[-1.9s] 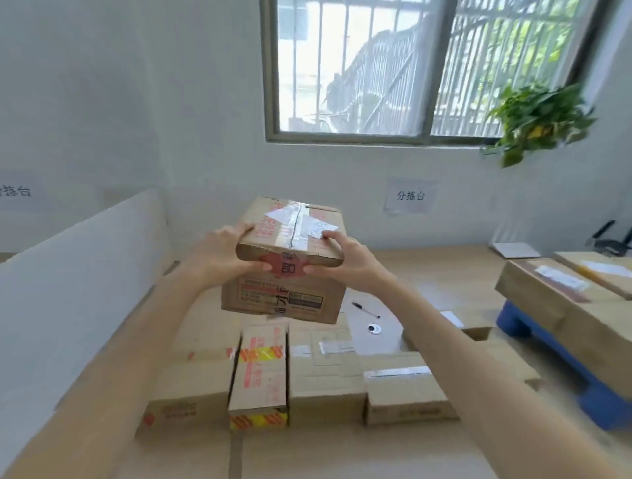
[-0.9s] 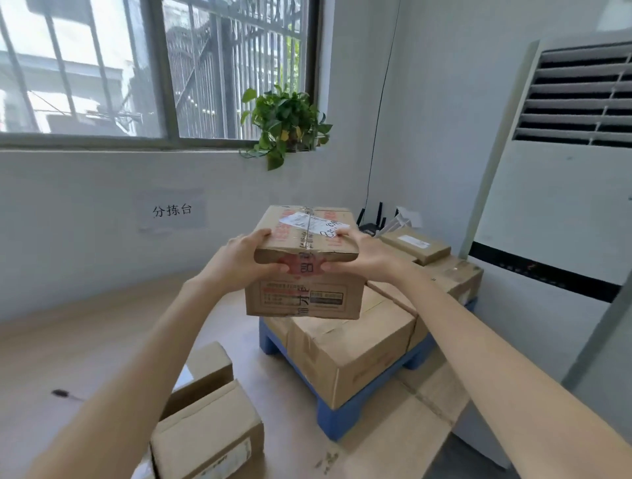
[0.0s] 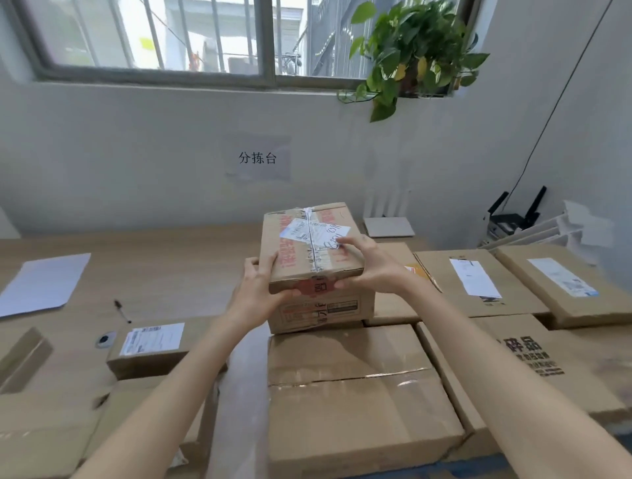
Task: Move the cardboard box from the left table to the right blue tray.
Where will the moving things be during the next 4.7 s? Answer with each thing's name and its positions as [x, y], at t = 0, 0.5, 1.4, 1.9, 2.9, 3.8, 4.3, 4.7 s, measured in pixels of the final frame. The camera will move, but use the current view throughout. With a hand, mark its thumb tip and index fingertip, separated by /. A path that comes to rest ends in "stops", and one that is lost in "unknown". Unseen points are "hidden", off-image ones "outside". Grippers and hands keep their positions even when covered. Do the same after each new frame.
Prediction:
left hand: [301, 290]/[276, 249] [301, 292]/[277, 250] [301, 293]/[279, 251] [256, 267]/[242, 234] outside outside outside outside
right hand: [335, 288]/[337, 240] [332, 288]/[335, 242] [337, 295]/[339, 250] [293, 272]/[299, 217] outside outside outside outside

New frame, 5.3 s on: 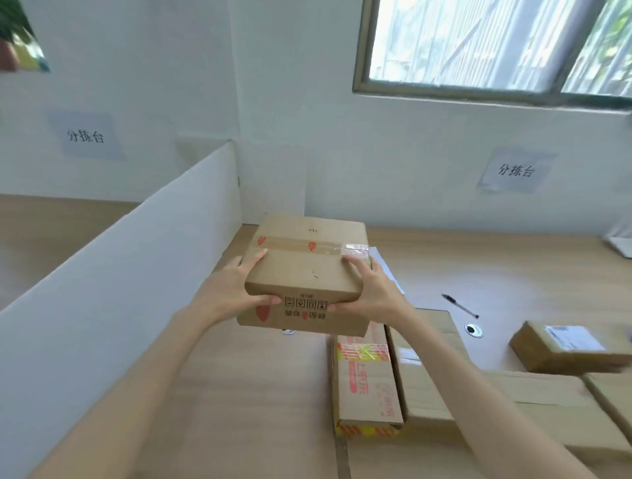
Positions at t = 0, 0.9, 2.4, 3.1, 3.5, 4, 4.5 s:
wide cardboard box with red strawberry logos: [306, 272] outside outside outside outside outside outside
left hand: [282, 299]/[265, 247] outside outside outside outside outside outside
right hand: [328, 310]/[342, 253] outside outside outside outside outside outside

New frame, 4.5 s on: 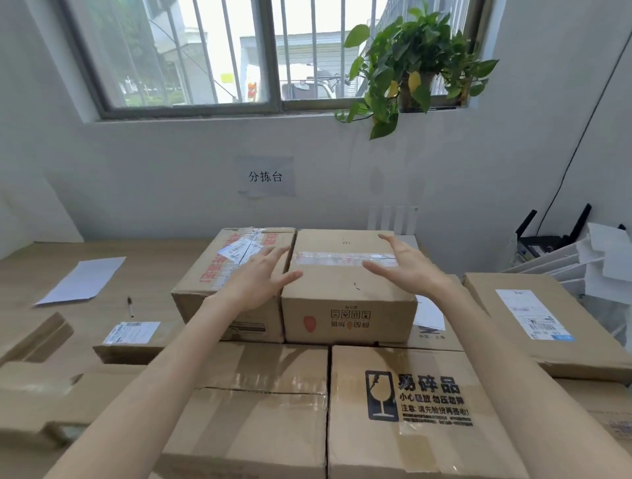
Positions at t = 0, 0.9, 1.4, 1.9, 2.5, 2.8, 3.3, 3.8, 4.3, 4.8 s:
narrow cardboard box with yellow-red tape: hidden hidden outside outside outside outside outside outside outside [68, 430]
left hand: [302, 270]/[290, 244] outside outside outside outside outside outside outside outside outside
right hand: [362, 260]/[379, 232] outside outside outside outside outside outside outside outside outside/[28, 432]

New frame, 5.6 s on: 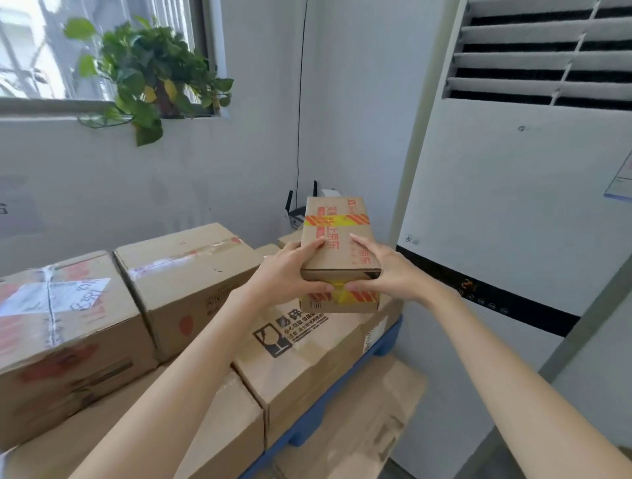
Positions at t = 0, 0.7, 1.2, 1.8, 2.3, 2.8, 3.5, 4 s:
narrow cardboard box with yellow-red tape: [338, 252] [291, 234] [282, 242] [282, 242] [276, 253] stops
left hand: [333, 282]/[323, 231] [294, 258]/[274, 228] [288, 266]/[266, 240] [291, 265]/[266, 240] [256, 232]/[236, 213] outside unknown
right hand: [343, 284]/[351, 230] [308, 254]/[294, 222] [299, 263]/[282, 234] [297, 266]/[281, 232] [265, 236]/[257, 211] [33, 287]/[32, 225] unknown

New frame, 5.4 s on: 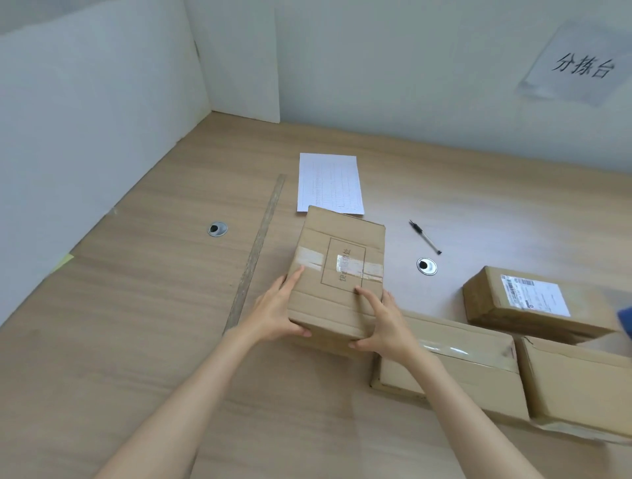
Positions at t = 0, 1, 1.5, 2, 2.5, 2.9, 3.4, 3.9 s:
plain cardboard box with square outline print: [336, 279] outside hidden hidden outside outside outside outside

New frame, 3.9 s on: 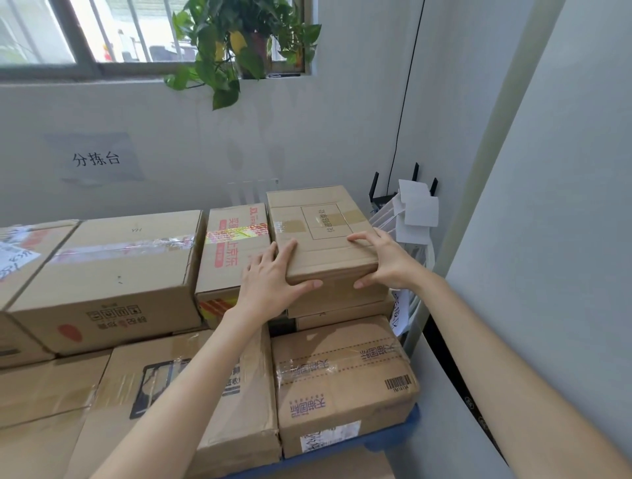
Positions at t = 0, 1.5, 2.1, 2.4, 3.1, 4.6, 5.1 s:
left hand: [318, 277]/[293, 237] outside unknown
right hand: [353, 287]/[349, 237] outside outside outside outside outside outside

